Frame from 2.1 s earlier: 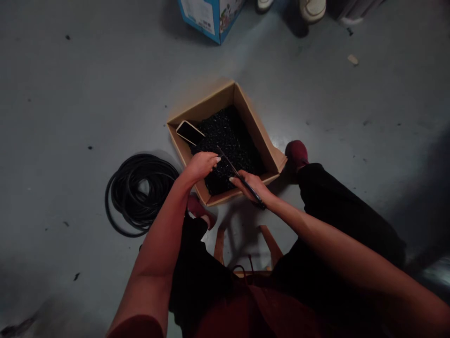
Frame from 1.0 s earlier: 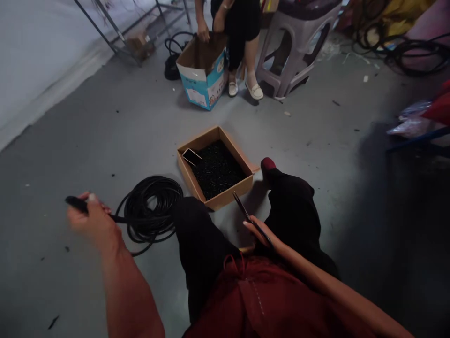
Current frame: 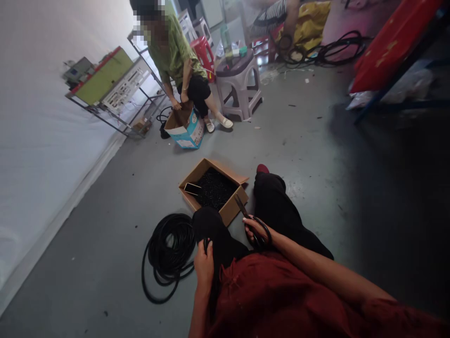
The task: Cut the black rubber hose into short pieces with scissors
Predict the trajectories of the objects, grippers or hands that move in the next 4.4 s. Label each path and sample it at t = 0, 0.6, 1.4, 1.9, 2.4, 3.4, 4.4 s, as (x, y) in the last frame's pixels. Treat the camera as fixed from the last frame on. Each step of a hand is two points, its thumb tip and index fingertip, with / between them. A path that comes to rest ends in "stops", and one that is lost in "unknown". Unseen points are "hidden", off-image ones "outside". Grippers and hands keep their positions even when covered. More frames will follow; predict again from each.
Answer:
black-handled scissors: (249, 221) (250, 221) (270, 216) (263, 215) (260, 228) (232, 213) (242, 225)
coiled black rubber hose: (171, 252) (170, 248) (179, 243) (168, 252) (153, 263) (167, 223) (160, 260)
left hand: (210, 243)/(209, 239) (215, 238)/(213, 235) (234, 214)/(231, 211) (228, 215)/(222, 206) (225, 229)/(222, 218) (226, 219)/(228, 218) (228, 233)/(228, 225)
right hand: (242, 219)/(246, 223) (245, 220)/(245, 222) (268, 218)/(263, 219) (262, 220)/(258, 219) (257, 233)/(254, 231) (230, 221)/(228, 222) (235, 231)/(234, 224)

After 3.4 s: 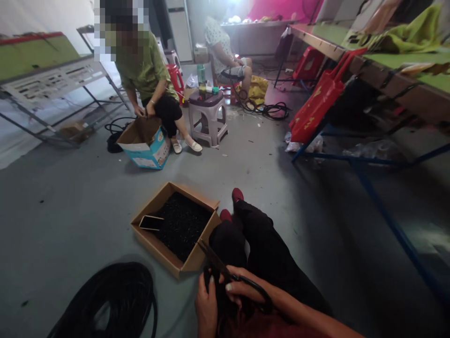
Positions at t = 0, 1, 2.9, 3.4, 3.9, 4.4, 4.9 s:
black-handled scissors: (228, 274) (242, 290) (210, 250) (211, 260) (203, 278) (206, 272) (207, 279)
coiled black rubber hose: (112, 305) outside (115, 293) outside outside outside outside
shallow brown cardboard box: (176, 227) (176, 227) (184, 226) (186, 234) stops
left hand: (211, 276)/(210, 270) (220, 303)/(216, 287) (198, 262)/(200, 261) (196, 271)/(200, 267) (199, 309)/(197, 287) (207, 322)/(206, 300) unknown
right hand: (228, 289)/(224, 288) (237, 305)/(230, 290) (202, 263)/(206, 254) (201, 278)/(206, 265) (192, 295)/(198, 280) (197, 294)/(199, 272) (204, 297)/(202, 281)

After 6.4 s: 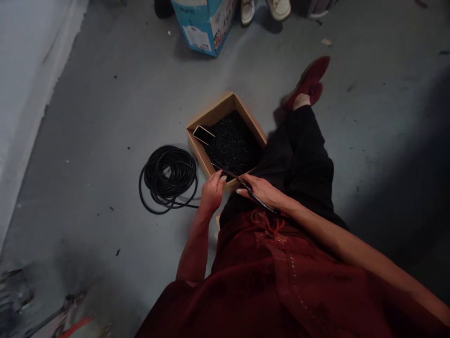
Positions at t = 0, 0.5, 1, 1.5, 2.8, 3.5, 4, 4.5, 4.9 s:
black-handled scissors: (239, 180) (240, 180) (242, 181) (245, 182) (258, 188) (254, 188) (252, 187) (250, 186) (248, 182)
left hand: (224, 177)/(226, 173) (225, 177)/(228, 173) (228, 177)/(232, 176) (231, 179)/(234, 183) (233, 182)/(235, 175) (237, 185)/(241, 186) (235, 183)/(239, 185) (236, 180)/(238, 187) (237, 178)/(237, 184)
right hand: (237, 191)/(237, 184) (241, 190)/(242, 186) (244, 190)/(245, 186) (247, 189)/(249, 185) (256, 202)/(258, 188) (250, 202)/(252, 186) (248, 196)/(250, 187) (248, 193)/(253, 190) (248, 188)/(252, 183)

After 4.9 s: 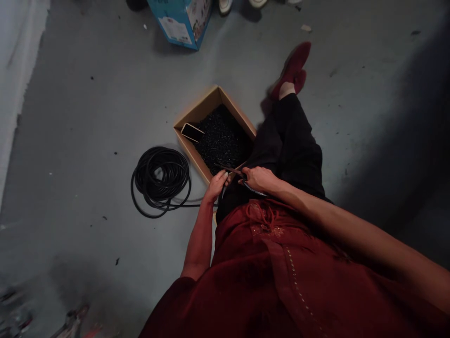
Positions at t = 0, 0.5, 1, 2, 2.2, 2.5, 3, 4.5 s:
black-handled scissors: (240, 176) (247, 169) (254, 178) (248, 183) stops
left hand: (229, 173)/(230, 178) (225, 173)/(223, 167) (222, 172)/(225, 171) (223, 175)/(225, 181) (224, 175)/(226, 180) (225, 174)/(226, 183) (225, 175)/(226, 183) (230, 178)/(230, 185)
right hand: (240, 181)/(244, 177) (244, 176)/(250, 173) (250, 189)/(251, 180) (244, 197)/(240, 182) (243, 197)/(240, 181) (243, 197)/(240, 179) (242, 200)/(241, 182) (247, 190)/(249, 186)

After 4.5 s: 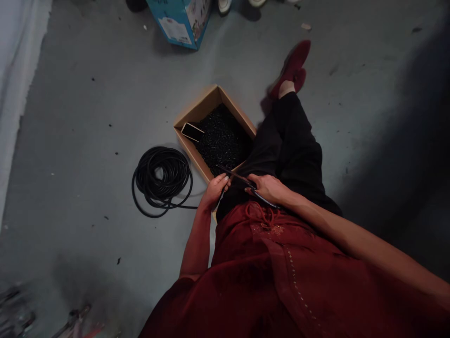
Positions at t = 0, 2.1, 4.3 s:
black-handled scissors: (245, 181) (254, 167) (245, 177)
right hand: (247, 189)/(249, 185) (249, 176)/(249, 167) (240, 185)/(242, 179)

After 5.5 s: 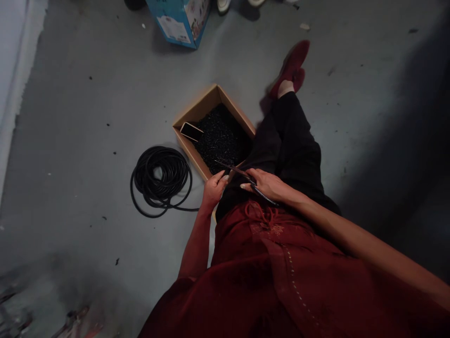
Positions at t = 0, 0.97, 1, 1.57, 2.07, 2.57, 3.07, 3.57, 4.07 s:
black-handled scissors: (244, 175) (242, 175) (242, 175) (241, 176) (256, 174) (255, 176) (253, 180) (248, 177) (249, 178)
left hand: (228, 177)/(229, 173) (226, 177)/(228, 173) (226, 177)/(228, 173) (224, 177)/(226, 176) (221, 175)/(221, 166) (226, 174)/(227, 168) (228, 177)/(229, 168) (229, 178)/(230, 170) (229, 179)/(231, 171)
right hand: (242, 185)/(245, 179) (238, 182)/(247, 180) (238, 183)/(247, 179) (241, 184)/(247, 178) (251, 180)/(256, 179) (251, 187)/(252, 179) (249, 190)/(250, 180) (246, 191)/(249, 179) (245, 193)/(245, 178)

